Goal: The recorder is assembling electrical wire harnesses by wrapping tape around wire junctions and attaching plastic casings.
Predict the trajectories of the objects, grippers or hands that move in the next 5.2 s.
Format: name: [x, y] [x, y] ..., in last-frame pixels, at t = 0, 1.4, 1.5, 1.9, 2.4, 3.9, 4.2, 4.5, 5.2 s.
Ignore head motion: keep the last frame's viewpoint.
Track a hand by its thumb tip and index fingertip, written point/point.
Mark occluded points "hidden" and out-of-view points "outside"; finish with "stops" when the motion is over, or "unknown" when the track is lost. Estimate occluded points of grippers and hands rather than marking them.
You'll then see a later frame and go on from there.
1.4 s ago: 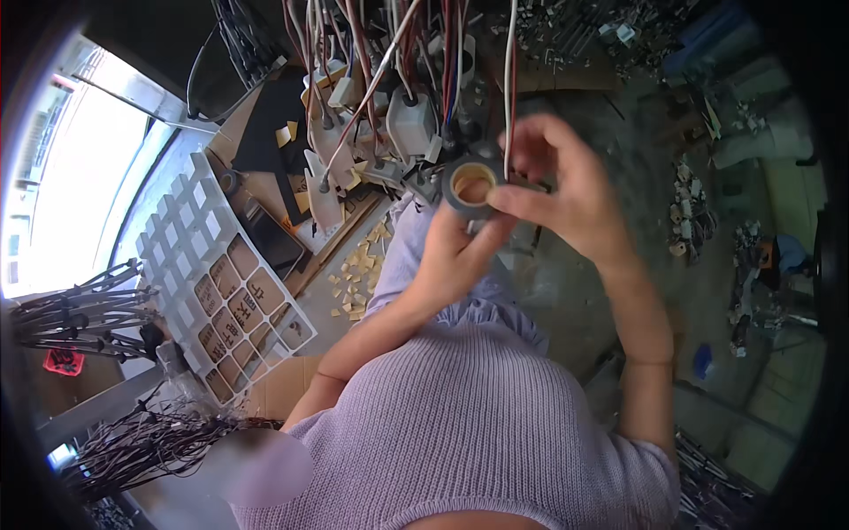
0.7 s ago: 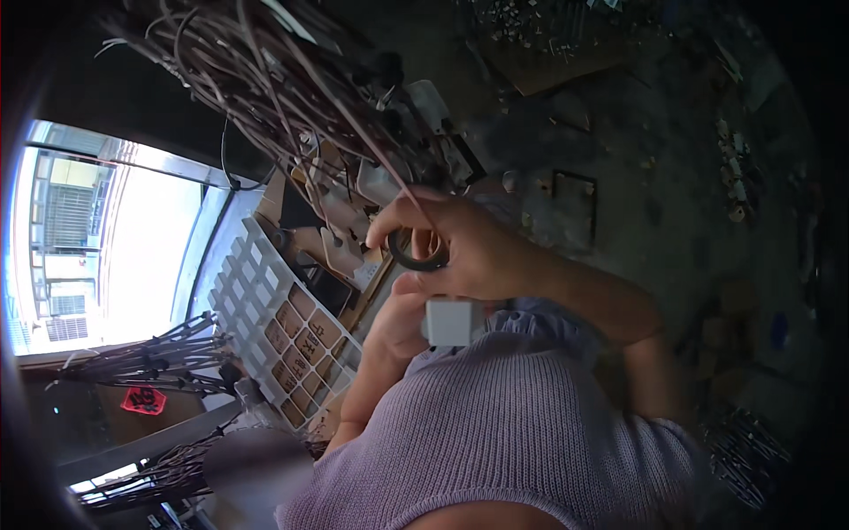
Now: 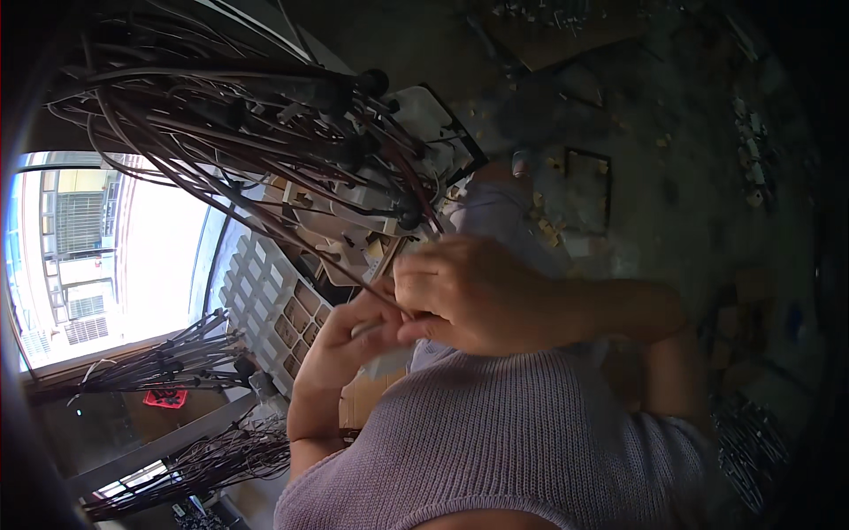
gray tape roll: hidden [598, 176] [597, 186] [568, 157] [523, 209] [468, 220] [471, 180] [541, 168] [478, 210]
white wired plastic casing: hidden [466, 193] [458, 184] [474, 189] [484, 209] [495, 303] [488, 283] [495, 223] [449, 315]
left hand: [393, 336]/[400, 330] [460, 208]/[484, 157] [467, 199]/[487, 154] [513, 220]/[500, 155] [506, 245]/[488, 169] [454, 324]/[541, 351] [457, 302]/[539, 323] [508, 269]/[537, 233] [419, 322]/[498, 359]
right hand: [416, 345]/[422, 319] [608, 108]/[578, 143] [609, 113]/[580, 152] [563, 191]/[559, 115] [526, 277]/[499, 169] [519, 247]/[430, 195] [523, 200]/[494, 216] [556, 201]/[521, 180] [517, 282]/[465, 219]

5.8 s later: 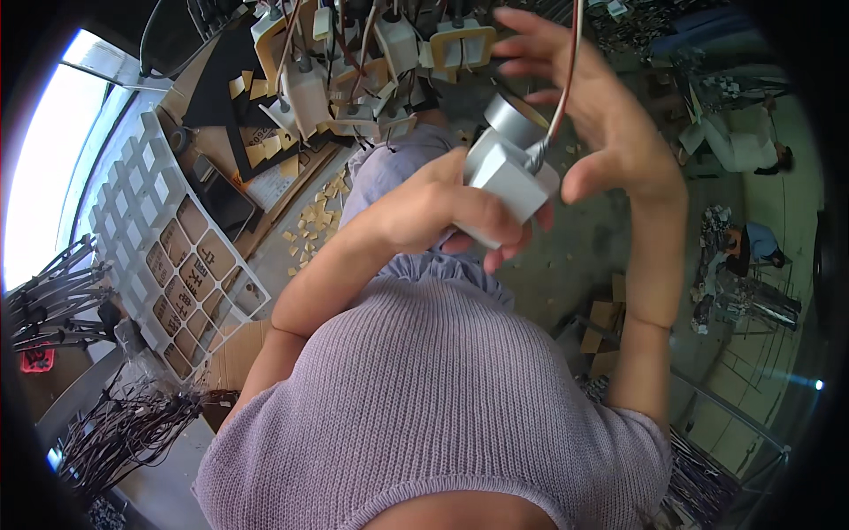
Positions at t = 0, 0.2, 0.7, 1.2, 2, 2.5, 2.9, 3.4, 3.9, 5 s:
gray tape roll: [516, 119] [544, 140] [499, 117] [474, 139] hidden hidden hidden [494, 70] hidden [578, 198]
white wired plastic casing: [505, 185] [499, 192] [495, 180] [461, 179] [363, 266] hidden hidden hidden hidden hidden
left hand: [508, 229]/[537, 221] [500, 234]/[541, 221] [504, 222]/[502, 186] [488, 207]/[489, 176] [377, 294]/[397, 229] [167, 136]/[131, 97] [312, 68]/[289, 67] [279, 56]/[277, 45] [277, 38]/[249, 16] [504, 143]/[506, 104]
right hand: [573, 208]/[510, 27] [549, 178]/[522, 136] [522, 141]/[519, 42] [501, 166]/[502, 112] [437, 269]/[447, 244] [432, 134]/[428, 130] [419, 51]/[409, 55] [487, 38]/[470, 58] [483, 78]/[477, 95] [586, 217]/[558, 159]

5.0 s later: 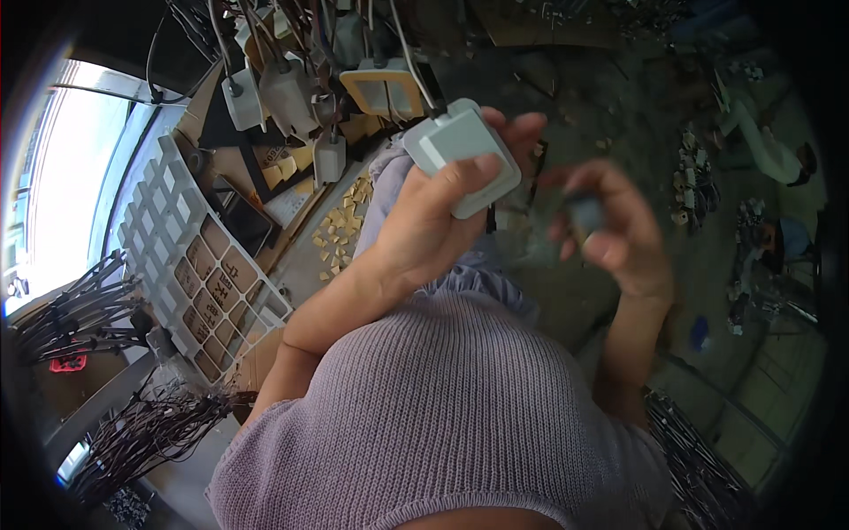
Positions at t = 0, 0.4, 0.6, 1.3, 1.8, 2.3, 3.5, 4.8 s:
gray tape roll: [584, 216] [513, 289] [519, 301] [519, 252] [518, 248] [522, 244] [515, 218] [464, 204]
white wired plastic casing: [463, 156] [480, 179] [489, 190] [472, 177] [490, 181] [500, 177] [443, 164] [434, 177]
left hand: [495, 161]/[500, 113] [498, 177]/[528, 142] [506, 174]/[542, 156] [501, 194]/[513, 149] [514, 182]/[524, 149] [503, 145]/[526, 165] [487, 184]/[463, 134] [450, 198]/[431, 135]
right hand: [590, 240]/[563, 170] [505, 319]/[492, 262] [505, 324]/[494, 284] [517, 272]/[503, 239] [511, 266]/[496, 233] [518, 271]/[502, 232] [520, 248]/[503, 195] [464, 255]/[453, 106]

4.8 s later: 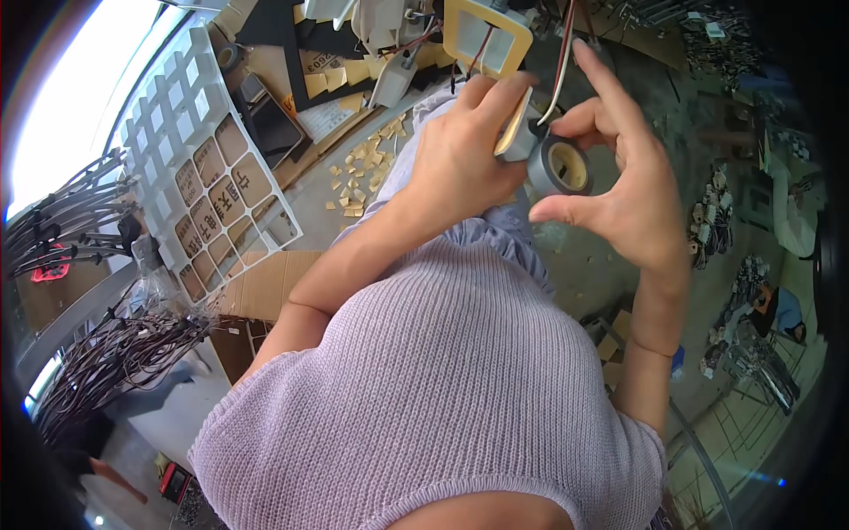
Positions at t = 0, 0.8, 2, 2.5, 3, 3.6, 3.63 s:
gray tape roll: [560, 167] [520, 148] [555, 173] [607, 157] [563, 174] [552, 157] [548, 162]
white wired plastic casing: [519, 129] [523, 248] [516, 261] [523, 186] [531, 233] [533, 223] [530, 226]
left hand: [526, 156]/[531, 85] [464, 245]/[562, 317] [459, 216]/[573, 280] [512, 198]/[581, 171] [521, 266]/[580, 245] [563, 228]/[562, 234] [562, 231]/[562, 237]
right hand: [542, 219]/[576, 66] [556, 189]/[540, 173] [593, 273]/[513, 179] [593, 170]/[575, 141] [579, 244]/[537, 162] [561, 204]/[538, 103] [563, 216]/[530, 118]

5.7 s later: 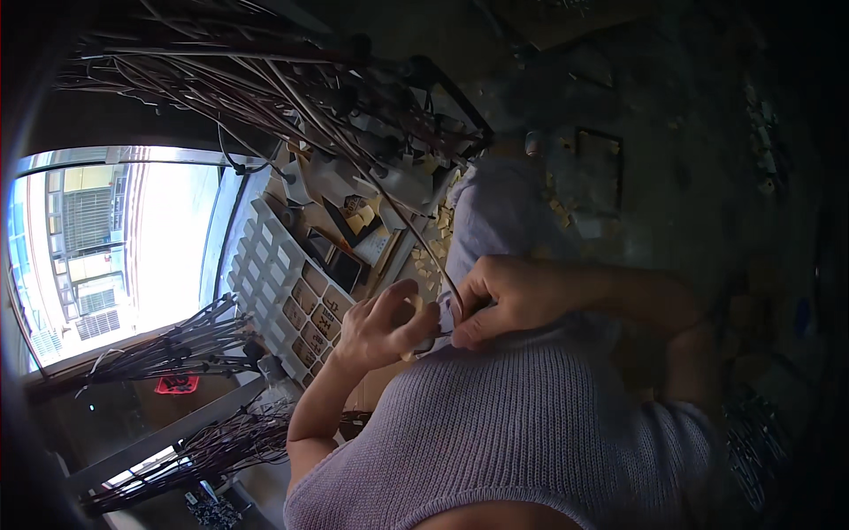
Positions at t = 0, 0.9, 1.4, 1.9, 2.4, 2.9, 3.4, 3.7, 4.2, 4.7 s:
gray tape roll: hidden hidden [581, 188] [534, 212] [530, 227] [483, 208] [486, 204] [527, 198] [459, 231] [503, 235]
white wired plastic casing: [431, 322] [363, 227] [331, 181] stops
white wired plastic casing: hidden [526, 218] [497, 226] [504, 226] [501, 213] [504, 277] [499, 275] [493, 248] [481, 227] [479, 304]
left hand: [418, 326]/[429, 309] [556, 258]/[521, 173] [503, 223]/[532, 181] [522, 255]/[508, 188] [520, 233]/[499, 176] [479, 281]/[560, 297] [478, 280]/[548, 300] [497, 270]/[537, 250] [503, 236]/[497, 203] [456, 294]/[521, 334]
right hand: [460, 344]/[476, 343] [555, 176]/[538, 191] [596, 159]/[566, 157] [528, 249]/[519, 191] [541, 281]/[505, 186] [525, 230]/[466, 189] [525, 234]/[504, 231] [543, 217]/[509, 216] [481, 232]/[489, 215] [543, 266]/[500, 241]

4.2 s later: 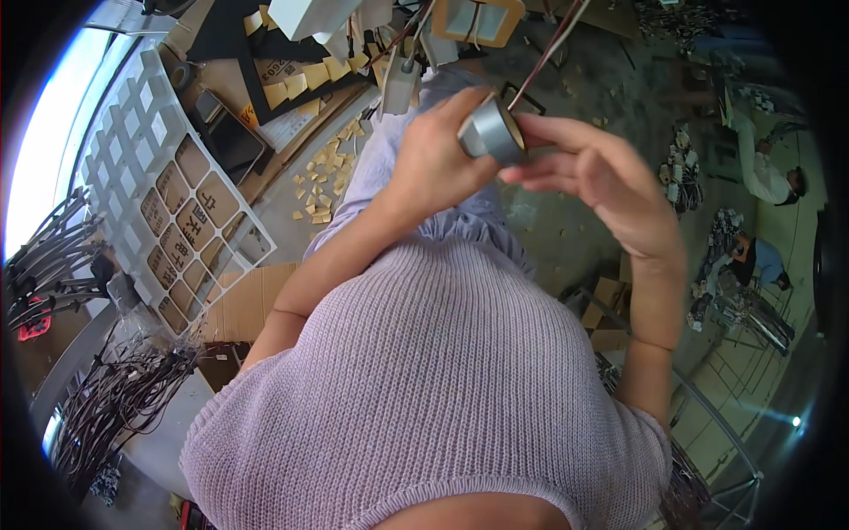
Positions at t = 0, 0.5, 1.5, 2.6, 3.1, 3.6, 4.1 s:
gray tape roll: [497, 130] [542, 157] [546, 136] hidden hidden hidden hidden
white wired plastic casing: [471, 135] [516, 227] [493, 132] [465, 163] [466, 194] hidden hidden
left hand: [498, 154]/[500, 118] [484, 207]/[559, 274] [510, 156]/[500, 119] [478, 114]/[486, 124] [477, 141]/[486, 156] [423, 211]/[433, 198] [159, 104]/[122, 72]
right hand: [569, 147]/[521, 128] [577, 205]/[535, 161] [574, 116]/[533, 129] [483, 117]/[489, 106] [460, 129]/[460, 97] [462, 213]/[463, 204] [420, 76]/[437, 73]

